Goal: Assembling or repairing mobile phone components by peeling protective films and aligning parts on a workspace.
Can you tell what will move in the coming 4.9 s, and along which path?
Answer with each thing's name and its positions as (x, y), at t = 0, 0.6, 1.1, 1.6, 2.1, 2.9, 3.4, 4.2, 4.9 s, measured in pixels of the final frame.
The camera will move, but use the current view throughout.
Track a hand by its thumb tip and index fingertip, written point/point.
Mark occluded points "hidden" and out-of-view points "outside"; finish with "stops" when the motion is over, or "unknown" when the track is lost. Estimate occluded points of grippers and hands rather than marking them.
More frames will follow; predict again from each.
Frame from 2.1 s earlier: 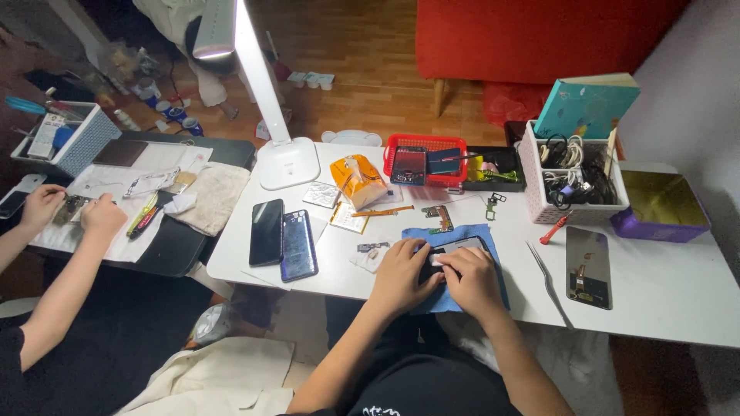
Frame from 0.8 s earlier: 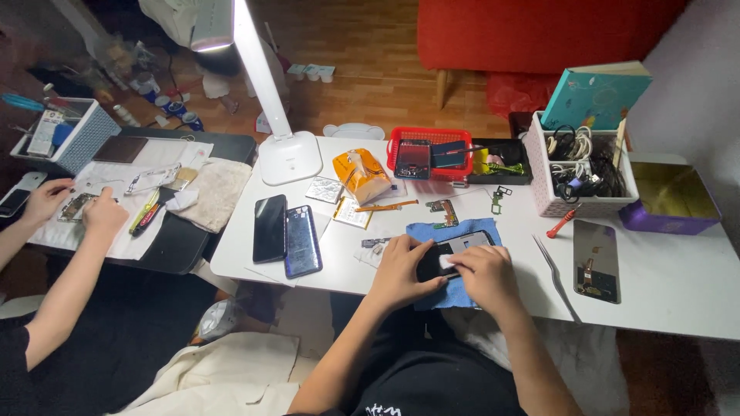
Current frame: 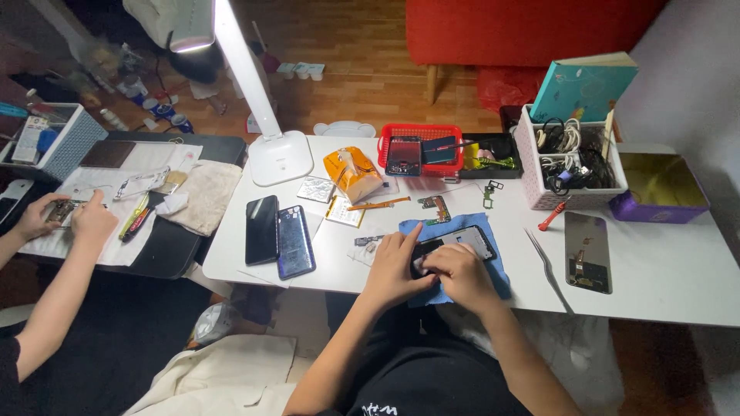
black and grey phone frame: (454, 250) (443, 253) (443, 252) (423, 234) (430, 245) (667, 289) (653, 278) (647, 277) (647, 277)
crumpled white tissue: (421, 265) (446, 262) (480, 232) (470, 247) (464, 263) stops
phone screen panel with flex cable: (587, 252) (587, 252) (587, 252) (587, 252) (587, 252) (587, 252) (587, 252) (573, 261) (578, 285)
left hand: (434, 282)/(420, 224) (435, 280)/(424, 231) (431, 276)/(431, 236) (383, 237)/(377, 226) (391, 241)/(386, 231) (403, 246)/(407, 241) (404, 246)/(408, 241) (410, 248)/(413, 242) (448, 286)/(446, 269)
right hand: (434, 265)/(422, 270) (461, 260)/(450, 263) (491, 237)/(485, 232) (468, 247)/(467, 245) (481, 254)/(474, 237) (721, 331)/(697, 354) (681, 315)/(670, 320) (542, 310)/(561, 288) (577, 318)/(574, 307)

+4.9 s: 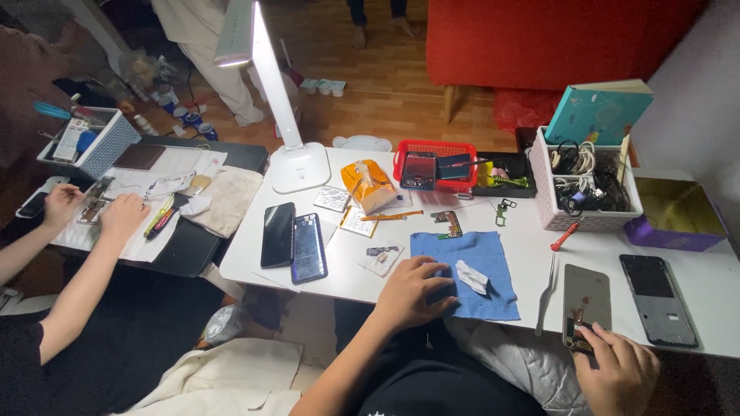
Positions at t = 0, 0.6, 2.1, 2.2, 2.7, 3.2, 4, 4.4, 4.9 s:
crumpled white tissue: (472, 276) (472, 276) (436, 250) (418, 245) (420, 250) (442, 264) (449, 284) (452, 283) (442, 271)
phone screen panel with flex cable: (586, 306) (623, 302) (485, 251) (476, 249) (450, 269) (447, 272) stops
left hand: (454, 300)/(452, 283) (531, 373)/(541, 332) (434, 257)/(439, 252) (417, 249)/(420, 248) (420, 255)/(423, 255) (440, 270)/(439, 265) (443, 290)/(439, 291) (445, 286)/(442, 290) (447, 272)/(441, 274)
right hand: (585, 342)/(582, 330) (629, 333)/(640, 326) (496, 280)/(492, 263) (485, 276)/(477, 264) (461, 302)/(441, 283) (443, 305)/(440, 291) (459, 305)/(464, 307) stops

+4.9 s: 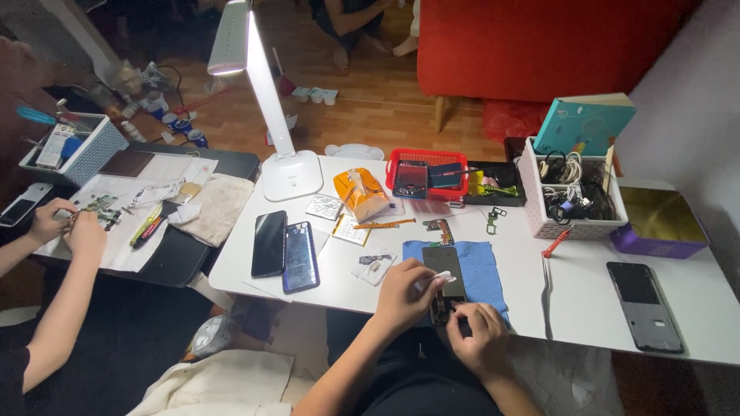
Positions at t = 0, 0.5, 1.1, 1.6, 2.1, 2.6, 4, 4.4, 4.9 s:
crumpled white tissue: (439, 278) (428, 281) (441, 307) (444, 304) (443, 303) (443, 304) (442, 303) (443, 283) (444, 274)
left hand: (444, 279)/(438, 281) (428, 287)/(426, 278) (435, 311)/(440, 305) (431, 305)/(438, 304) (432, 305)/(437, 303) (433, 305)/(437, 304) (432, 301)/(437, 304) (435, 284)/(437, 287) (435, 280)/(439, 279)
right hand: (456, 311)/(458, 318) (453, 311)/(455, 311) (449, 316)/(463, 302) (458, 313)/(453, 304) (458, 312)/(452, 302) (459, 313)/(452, 303) (456, 313)/(450, 303) (458, 312)/(451, 307) (459, 313)/(449, 308)

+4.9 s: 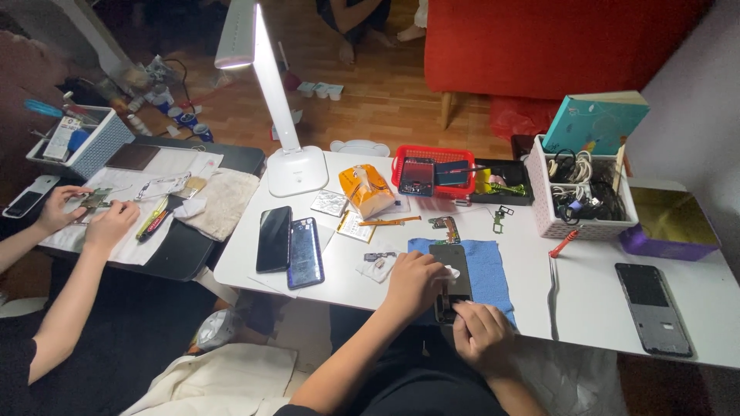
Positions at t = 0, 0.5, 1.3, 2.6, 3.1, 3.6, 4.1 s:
left hand: (440, 278)/(445, 278) (446, 273)/(446, 272) (448, 274)/(450, 270) (447, 272)/(449, 265) stops

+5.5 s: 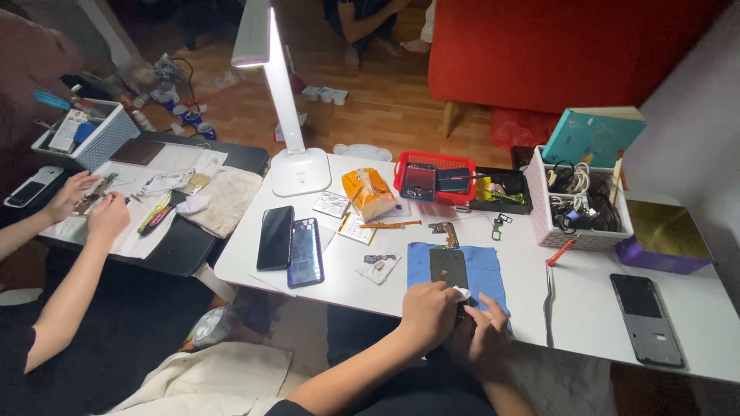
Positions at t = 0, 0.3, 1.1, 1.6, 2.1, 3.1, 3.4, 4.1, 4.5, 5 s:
crumpled white tissue: (460, 294) (459, 280) (457, 275) (459, 280) (460, 284) (463, 293) (464, 299) (461, 288) (461, 294) (459, 298)
left hand: (452, 300)/(454, 308) (449, 290)/(448, 297) (449, 286)/(451, 287) (445, 289)/(449, 294) (450, 288)/(451, 297) (455, 295)/(460, 301) (454, 305)/(462, 307) (451, 292)/(457, 295) (454, 297)/(457, 300) (451, 302)/(456, 304)

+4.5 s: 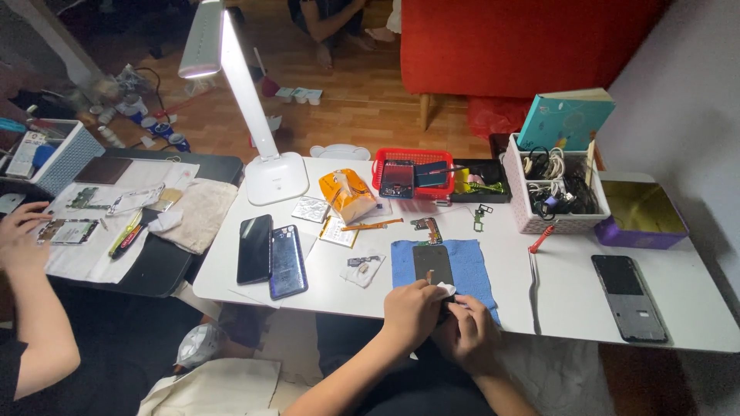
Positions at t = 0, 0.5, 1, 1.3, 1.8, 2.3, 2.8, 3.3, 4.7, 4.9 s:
crumpled white tissue: (446, 289) (444, 293) (444, 290) (443, 282) (442, 279) (433, 272) (436, 274) (426, 270) (429, 291) (429, 288)
left hand: (439, 293)/(443, 295) (437, 298)/(442, 299) (439, 296)/(442, 297) (433, 283)/(431, 298) (432, 283)/(432, 293) (429, 272)/(431, 282) (435, 277)/(434, 284) (422, 275)/(424, 272) (425, 293)/(427, 295) (423, 292)/(427, 296)
right hand: (449, 314)/(451, 305) (453, 312)/(450, 304) (454, 313)/(450, 304) (456, 314)/(450, 306) (455, 314)/(450, 305) (455, 314)/(448, 306) (457, 313)/(448, 307) (453, 314)/(433, 299) (452, 308)/(439, 289) (451, 308)/(439, 288)

